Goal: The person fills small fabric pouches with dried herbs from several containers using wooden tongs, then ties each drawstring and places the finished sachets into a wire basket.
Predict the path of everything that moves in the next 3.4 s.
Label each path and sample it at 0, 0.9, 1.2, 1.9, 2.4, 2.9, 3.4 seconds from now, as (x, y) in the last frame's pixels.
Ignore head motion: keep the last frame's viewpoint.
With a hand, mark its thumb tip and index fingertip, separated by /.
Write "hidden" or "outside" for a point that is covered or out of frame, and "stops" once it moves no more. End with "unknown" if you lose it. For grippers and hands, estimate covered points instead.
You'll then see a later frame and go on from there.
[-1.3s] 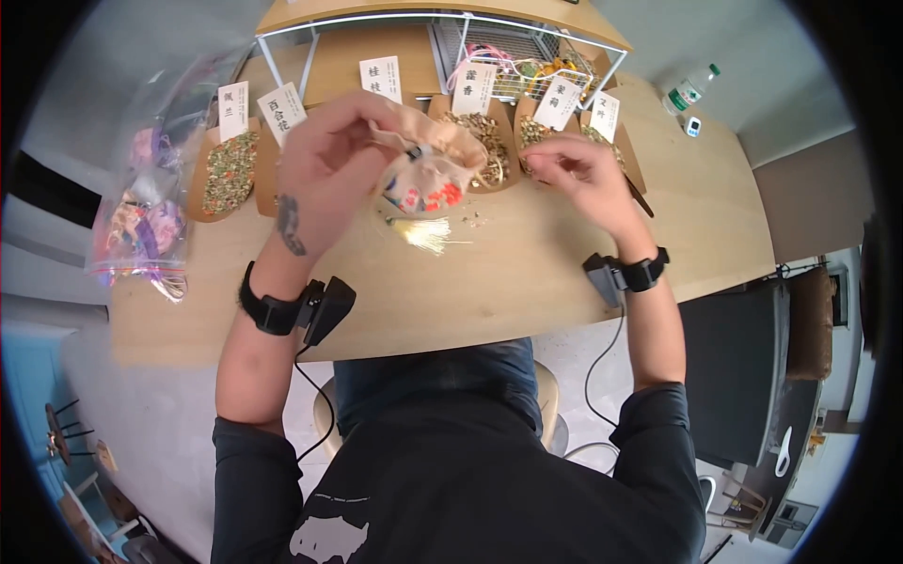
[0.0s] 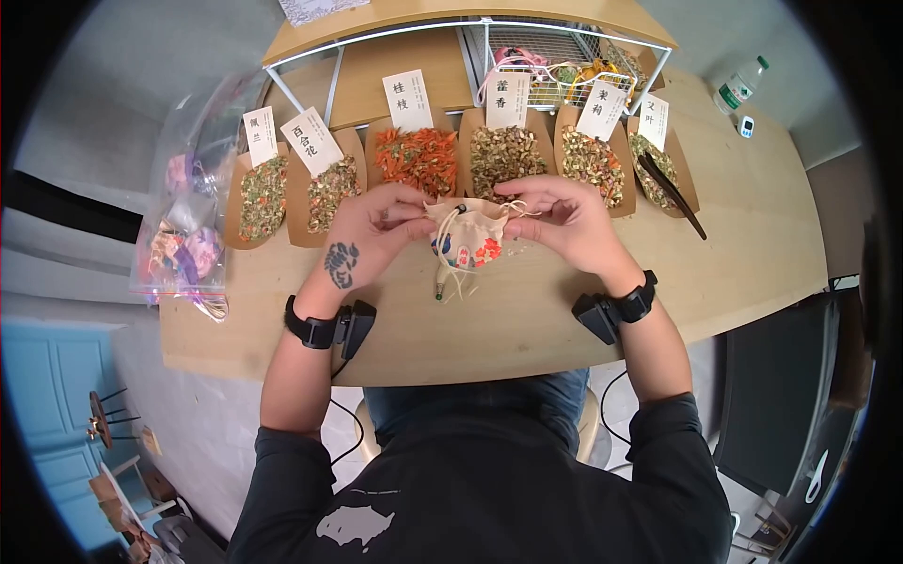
beige floral drawstring pouch: (468, 235) (454, 212) (460, 227) (512, 292) (636, 56) (566, 57) hidden
left hand: (427, 224)/(425, 210) (367, 211)/(368, 212) (380, 224)/(385, 230) (431, 247)/(454, 257) (446, 250)/(470, 261) (456, 262)/(475, 274) (461, 267)/(480, 278)
right hand: (508, 231)/(496, 190) (575, 198)/(574, 154) (576, 211)/(552, 178) (529, 284)/(510, 260) (663, 61)/(636, 33) (592, 104)/(559, 68) (555, 44)/(557, 29)

